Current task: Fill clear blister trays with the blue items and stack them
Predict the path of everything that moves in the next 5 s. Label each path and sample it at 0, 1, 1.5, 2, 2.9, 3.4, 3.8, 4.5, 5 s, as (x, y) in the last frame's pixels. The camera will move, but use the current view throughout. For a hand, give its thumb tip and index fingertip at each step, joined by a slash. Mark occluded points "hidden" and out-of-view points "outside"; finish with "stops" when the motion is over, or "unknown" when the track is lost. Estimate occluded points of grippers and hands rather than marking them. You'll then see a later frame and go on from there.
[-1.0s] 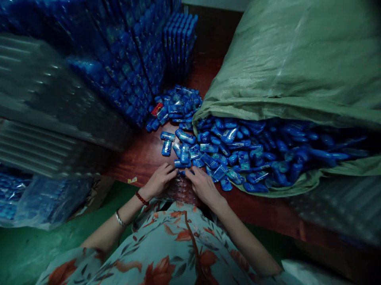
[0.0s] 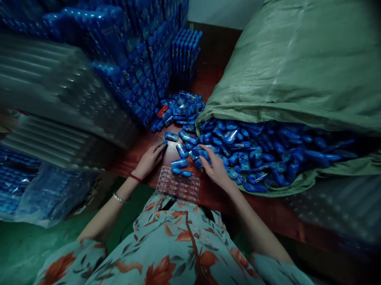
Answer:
blue wrapped item: (164, 145) (177, 177) (172, 164) stops
blue wrapped item: (203, 154) (186, 176) (182, 164) stops
blue wrapped item: (179, 163) (179, 163) (180, 162) (177, 167) (169, 179) (171, 173) (172, 169) stops
blue wrapped item: hidden hidden hidden (180, 143) (188, 182) (180, 177) (181, 169) stops
blue wrapped item: (171, 137) (171, 137) (171, 137) (171, 137) (171, 137) (171, 137) (171, 137) (148, 161) (170, 176)
blue wrapped item: hidden hidden hidden hidden hidden hidden (196, 154) (200, 162) (184, 177)
left hand: (162, 154)/(166, 146) (173, 186)/(181, 182) (175, 161)/(180, 161) (172, 162)/(179, 157) (164, 186)/(172, 180) (170, 182)/(178, 174) (166, 154)/(169, 148) (145, 163)/(146, 158) (167, 181)/(174, 176)
right hand: (201, 158)/(199, 147) (190, 184)/(184, 182) (198, 164)/(190, 160) (182, 150)/(176, 146) (190, 190)/(188, 182) (186, 182)/(181, 177) (194, 162)/(192, 159) (207, 166)/(204, 158) (191, 179)/(184, 177)

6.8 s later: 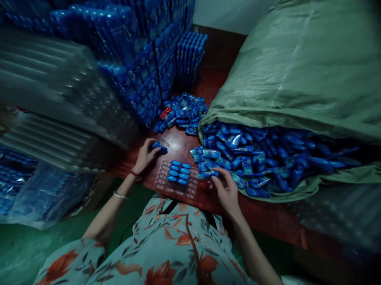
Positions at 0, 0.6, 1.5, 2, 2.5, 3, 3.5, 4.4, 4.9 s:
blue wrapped item: (159, 147) (169, 188) (176, 183) (175, 179) stops
blue wrapped item: (208, 174) (185, 188) (185, 185) (184, 181) stops
blue wrapped item: hidden hidden hidden hidden (192, 141) (170, 193) hidden hidden (170, 182)
blue wrapped item: hidden hidden hidden (212, 156) (213, 160) (186, 190) (184, 188) (182, 184) (182, 184)
left hand: (160, 147)/(157, 142) (166, 195)/(169, 187) (172, 191)/(180, 185) (183, 152)/(186, 151) (189, 145)/(196, 140) (164, 198)/(168, 191) (174, 194)/(177, 193) (188, 158)/(188, 156) (201, 147)/(202, 147)
right hand: (213, 176)/(211, 169) (190, 193)/(181, 187) (190, 188)/(181, 183) (212, 161)/(213, 153) (214, 160)/(213, 156) (194, 196)/(186, 190) (184, 194)/(181, 193) (190, 187)/(187, 180) (222, 187)/(217, 182)

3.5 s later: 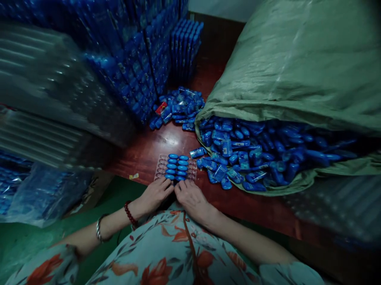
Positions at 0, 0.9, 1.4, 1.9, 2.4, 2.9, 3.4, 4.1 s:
blue wrapped item: hidden hidden (217, 175) (207, 177) (240, 235) hidden hidden hidden
blue wrapped item: hidden hidden hidden hidden (212, 164) (198, 160) (182, 156) (156, 156)
blue wrapped item: hidden hidden hidden hidden hidden hidden (218, 169) (209, 169)
left hand: (170, 190)/(173, 188) (184, 154)/(184, 152) (197, 142)/(198, 142) (216, 182)/(215, 177) (217, 220)/(219, 215) (211, 168)/(214, 165) (183, 159)/(185, 150) (154, 158)/(156, 149)
right hand: (180, 189)/(178, 189) (186, 182)/(183, 176) (218, 182)/(213, 177) (198, 189)/(206, 163) (234, 233)/(239, 219) (244, 195)/(243, 187) (215, 172)/(219, 161) (208, 173)/(210, 163)

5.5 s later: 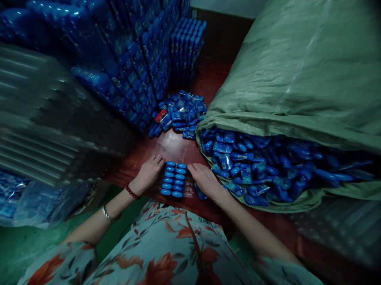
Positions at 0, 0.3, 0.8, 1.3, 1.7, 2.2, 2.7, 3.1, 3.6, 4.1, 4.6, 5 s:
blue wrapped item: (201, 192) (201, 192) (200, 187) (203, 192) (156, 177) (159, 169) (159, 167) stops
blue wrapped item: hidden hidden (212, 180) (213, 175) (192, 172) (190, 169) stops
blue wrapped item: hidden hidden hidden hidden hidden hidden (227, 194) (213, 194) (205, 188) (198, 220) (154, 177) (157, 177)
blue wrapped item: hidden hidden hidden hidden hidden hidden hidden hidden (233, 189) (207, 185) (188, 177) (188, 177)
left hand: (158, 165)/(164, 164) (154, 165)/(162, 159) (209, 200)/(212, 193) (201, 209)/(209, 205) (145, 187)/(154, 176) (151, 176)/(162, 168) (155, 173)/(165, 170) (164, 188)/(176, 181) (219, 198)/(219, 196) (189, 214)/(197, 210) (151, 180)/(156, 175) (151, 179)/(159, 175)
right hand: (195, 172)/(188, 169) (197, 168)/(193, 160) (213, 186)/(212, 175) (221, 179)/(218, 169) (201, 178)/(191, 170) (196, 175)/(186, 166) (216, 198)/(209, 189) (212, 197)/(216, 185) (237, 192)/(239, 187) (209, 188)/(208, 181) (191, 180)/(188, 181) (191, 179)/(187, 180)

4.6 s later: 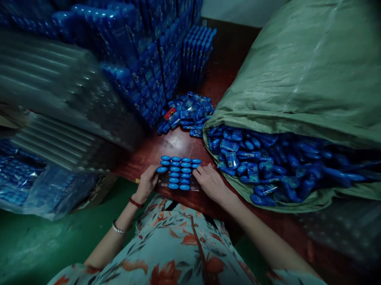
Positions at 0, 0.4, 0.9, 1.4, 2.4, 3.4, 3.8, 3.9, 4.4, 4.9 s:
blue wrapped item: (162, 169) (164, 170) (158, 162) stops
blue wrapped item: hidden hidden hidden (160, 131) (152, 180) (163, 170) hidden hidden hidden hidden
blue wrapped item: hidden hidden hidden (166, 122) (200, 178) (191, 177) (189, 172) stops
red wrapped item: (170, 114) (170, 114) (170, 114) (170, 114) (170, 114) (170, 114) (170, 114) (170, 114) (166, 129) (246, 235)
left hand: (159, 172)/(164, 168) (159, 172)/(167, 169) (151, 157)/(156, 154) (163, 136)/(164, 129) (151, 184)/(151, 176) (156, 177)/(163, 172) (159, 172)/(163, 170) (159, 171)/(163, 170) (154, 176)/(162, 171) (155, 171)/(158, 170)
right hand: (198, 174)/(194, 176) (198, 173)/(194, 175) (198, 163)/(194, 157) (168, 129)/(162, 128) (204, 181)/(203, 175) (194, 180)/(190, 177) (188, 151)/(185, 150) (183, 131)/(177, 124) (168, 123)/(166, 124) (249, 236)/(245, 231)

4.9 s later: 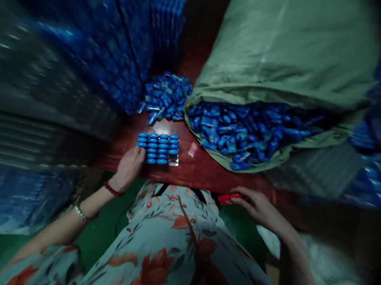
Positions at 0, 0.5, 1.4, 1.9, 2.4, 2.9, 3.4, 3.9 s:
blue wrapped item: hidden hidden (151, 117) (151, 117) (121, 142) (139, 155) (141, 157) (144, 156)
blue wrapped item: hidden hidden (160, 112) (175, 129) (191, 149) (178, 158) (174, 160) (177, 156)
left hand: (140, 158)/(143, 158) (140, 158)/(145, 150) (144, 157)/(147, 156) (155, 121)/(152, 113) (119, 143)/(121, 137) (132, 159)/(139, 153) (137, 163)/(143, 156) (144, 163)/(152, 159)
right hand: (232, 198)/(228, 194) (220, 184)/(216, 177) (157, 165)/(148, 156) (159, 109)/(157, 111) (193, 154)/(192, 144) (182, 159)/(180, 151) (182, 162)/(173, 160) (178, 159)/(171, 156)

